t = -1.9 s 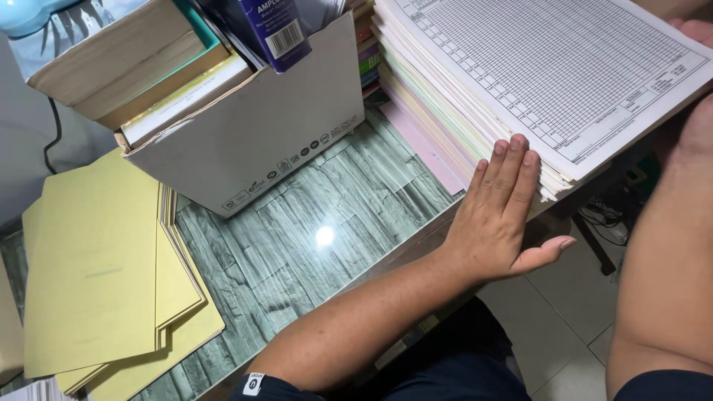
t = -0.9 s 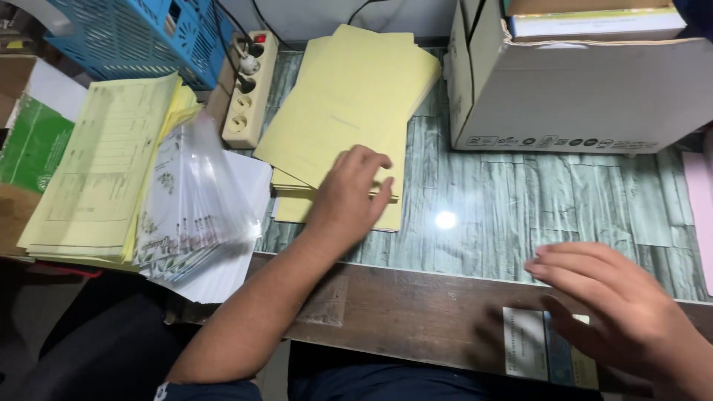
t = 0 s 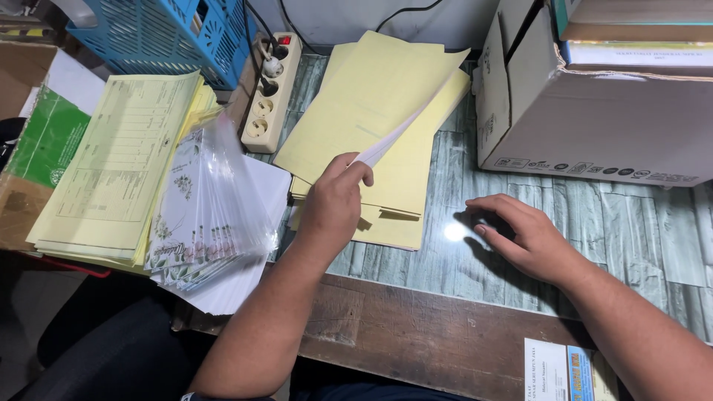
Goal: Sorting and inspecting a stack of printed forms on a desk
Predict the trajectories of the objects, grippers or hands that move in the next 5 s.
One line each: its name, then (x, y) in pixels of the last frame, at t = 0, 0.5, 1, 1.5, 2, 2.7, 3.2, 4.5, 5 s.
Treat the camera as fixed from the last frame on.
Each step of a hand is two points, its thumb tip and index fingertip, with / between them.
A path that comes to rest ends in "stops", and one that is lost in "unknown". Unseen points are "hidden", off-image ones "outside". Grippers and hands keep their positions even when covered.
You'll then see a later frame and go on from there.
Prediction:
set of printed forms with yellow back sheet: (373, 111) (407, 165) (425, 289) (493, 299) (494, 300) (503, 256) (676, 157) (550, 275) (548, 272)
set of printed forms with yellow back sheet: hidden (363, 111) (363, 111) (363, 111) (367, 133) (384, 144) hidden outside outside
left hand: (351, 181)/(366, 178) (410, 253)/(445, 230) (391, 194)/(397, 181) (377, 211)/(380, 173) (372, 186)/(374, 180) (362, 181)/(378, 166) (395, 277)/(426, 261) (463, 265)/(446, 228) (416, 339)/(386, 250)
right hand: (479, 224)/(469, 204) (473, 225)/(469, 196) (477, 312)/(458, 304) (532, 343)/(541, 347) (523, 330)/(527, 333) (588, 261)/(573, 266) outside (595, 256)/(566, 240) (590, 269)/(558, 254)

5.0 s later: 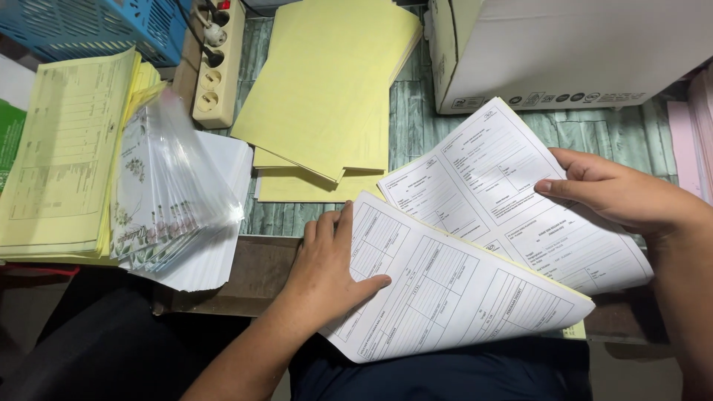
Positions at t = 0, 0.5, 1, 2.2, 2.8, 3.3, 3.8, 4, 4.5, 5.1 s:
set of printed forms with yellow back sheet: (507, 200) (514, 206) (522, 223) (568, 196) (562, 192) (570, 179) (576, 153) (545, 193) hidden hidden
set of printed forms with yellow back sheet: (446, 290) (446, 292) (449, 294) (529, 297) (527, 297) (531, 288) (544, 225) (526, 234) (508, 214) (529, 229)
left hand: (388, 282)/(350, 202) (375, 269)/(340, 201) (346, 373)/(359, 255) (412, 292)/(396, 240) (425, 267)/(394, 215) (419, 249)/(416, 215) (397, 227)/(384, 212) (395, 221)/(385, 206) (399, 206)/(356, 171) (389, 206)/(363, 169)
right hand: (539, 187)/(511, 179) (652, 237)/(587, 194) (663, 371)/(617, 269) (632, 304)/(664, 253) (636, 304)/(659, 266) (655, 282)/(667, 240) outside/(712, 297) (707, 255)/(706, 259) (634, 226)/(694, 209) (654, 243)/(664, 233)

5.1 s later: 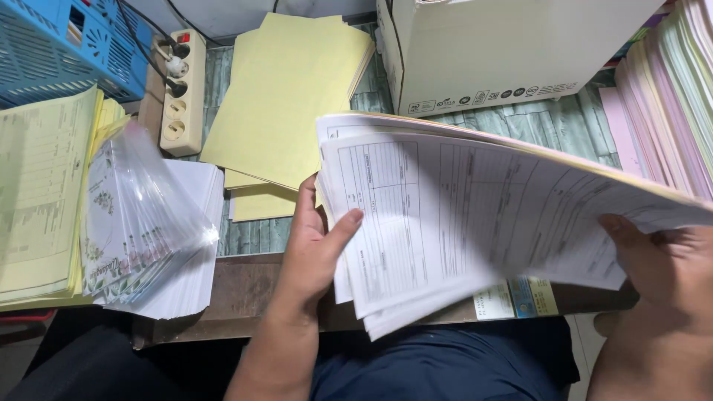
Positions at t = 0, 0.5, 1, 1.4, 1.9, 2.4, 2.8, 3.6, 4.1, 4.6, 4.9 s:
set of printed forms with yellow back sheet: (490, 217) (477, 240) (498, 203) (490, 207) (500, 199) (460, 260) (453, 261) (471, 257) (463, 257) (451, 266) (441, 266)
left hand: (357, 211)/(330, 178) (316, 222)/(380, 194) (362, 232)/(359, 205) (363, 225)/(348, 209) (355, 217)/(353, 199) (372, 242)/(374, 210) (373, 256)/(371, 221) (380, 281)/(391, 214) (374, 249)/(363, 208) (378, 263)/(373, 202) (374, 262)/(363, 198)
right hand: (605, 218)/(613, 207) (563, 253)/(566, 229) (617, 245)/(633, 239) (606, 225)/(622, 204) (570, 227)/(599, 215) (555, 277)/(542, 238) (555, 310)/(550, 238) (555, 283)/(550, 205) (551, 264)/(548, 216) (536, 301)/(532, 219) (522, 308)/(524, 224)

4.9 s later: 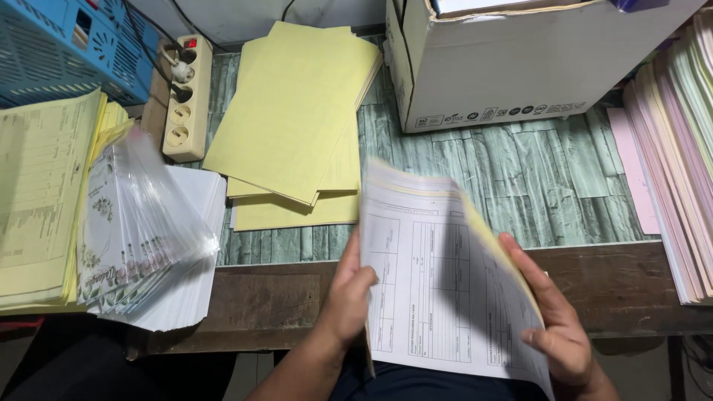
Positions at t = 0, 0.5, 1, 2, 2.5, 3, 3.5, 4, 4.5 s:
set of printed forms with yellow back sheet: (448, 284) (464, 284) (446, 279) (455, 294) (456, 286) (456, 283) (457, 284) (441, 285) (454, 278)
left hand: (380, 278)/(370, 212) (381, 286)/(372, 211) (364, 260)/(361, 210) (377, 280)/(379, 216) (368, 275)/(363, 220) (369, 274)/(370, 218) (371, 278)/(379, 216) (385, 279)/(369, 206) (362, 254)/(372, 223)
right hand: (530, 331)/(533, 245) (548, 311)/(536, 226) (528, 308)/(522, 239) (546, 304)/(536, 229) (548, 302)/(544, 225) (543, 293)/(541, 224) (526, 289)/(539, 217) (512, 324)/(505, 250) (534, 268)/(528, 234)

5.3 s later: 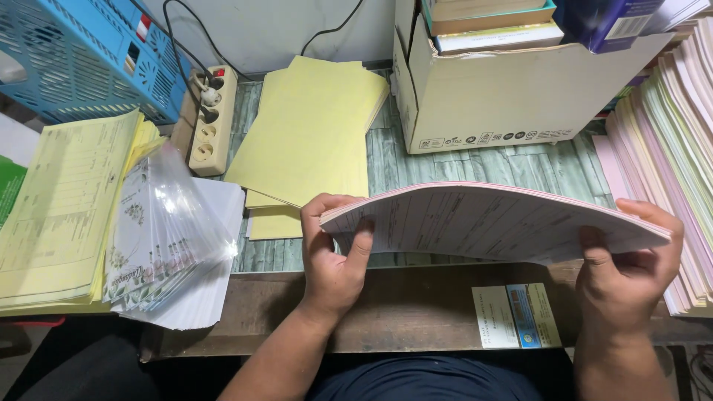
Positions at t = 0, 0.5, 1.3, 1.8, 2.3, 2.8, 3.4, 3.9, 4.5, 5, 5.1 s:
set of printed forms with yellow back sheet: (485, 221) (489, 220) (477, 220) (423, 191) (462, 160) (505, 159) (499, 146) (461, 144) (532, 162) (494, 173) (491, 181)
left hand: (366, 227)/(346, 203) (367, 225)/(353, 209) (354, 225)/(348, 208) (376, 236)/(341, 210) (381, 198)/(375, 195) (403, 178)/(393, 138) (401, 218)/(396, 194) (389, 217)/(389, 189) (414, 233)/(406, 221) (390, 223)/(399, 205) (392, 229)/(402, 207)
right hand: (585, 240)/(622, 207) (572, 238)/(622, 219) (575, 238)/(584, 218) (515, 253)/(509, 254) (519, 248)/(529, 213) (535, 197)/(569, 165) (535, 189)/(557, 167) (534, 193)/(573, 180) (574, 207)/(599, 199) (575, 229)/(607, 199) (561, 228)/(588, 202)

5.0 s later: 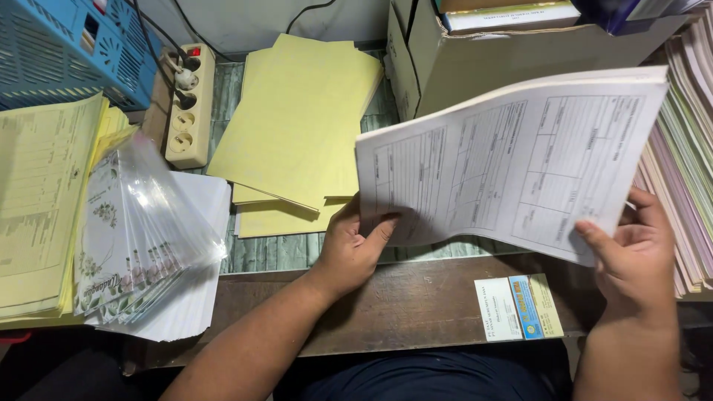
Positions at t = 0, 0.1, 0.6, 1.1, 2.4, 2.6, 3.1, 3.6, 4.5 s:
set of printed forms with yellow back sheet: (501, 167) (497, 175) (525, 197) (510, 204) (487, 243) (483, 237) (470, 245) (461, 244) (465, 255)
left hand: (395, 222)/(403, 202) (397, 228)/(406, 204) (386, 212)/(383, 198) (383, 206)/(378, 190) (408, 247)/(417, 187) (410, 246)/(407, 182) (408, 245)/(413, 184) (386, 222)/(387, 174) (403, 244)/(408, 179)
right hand: (580, 223)/(613, 192) (565, 222)/(593, 194) (585, 224)/(617, 207) (570, 243)/(581, 230) (545, 277)/(552, 213) (547, 270)/(550, 223) (550, 288)/(540, 216) (531, 274)/(532, 206) (538, 280)/(539, 210)

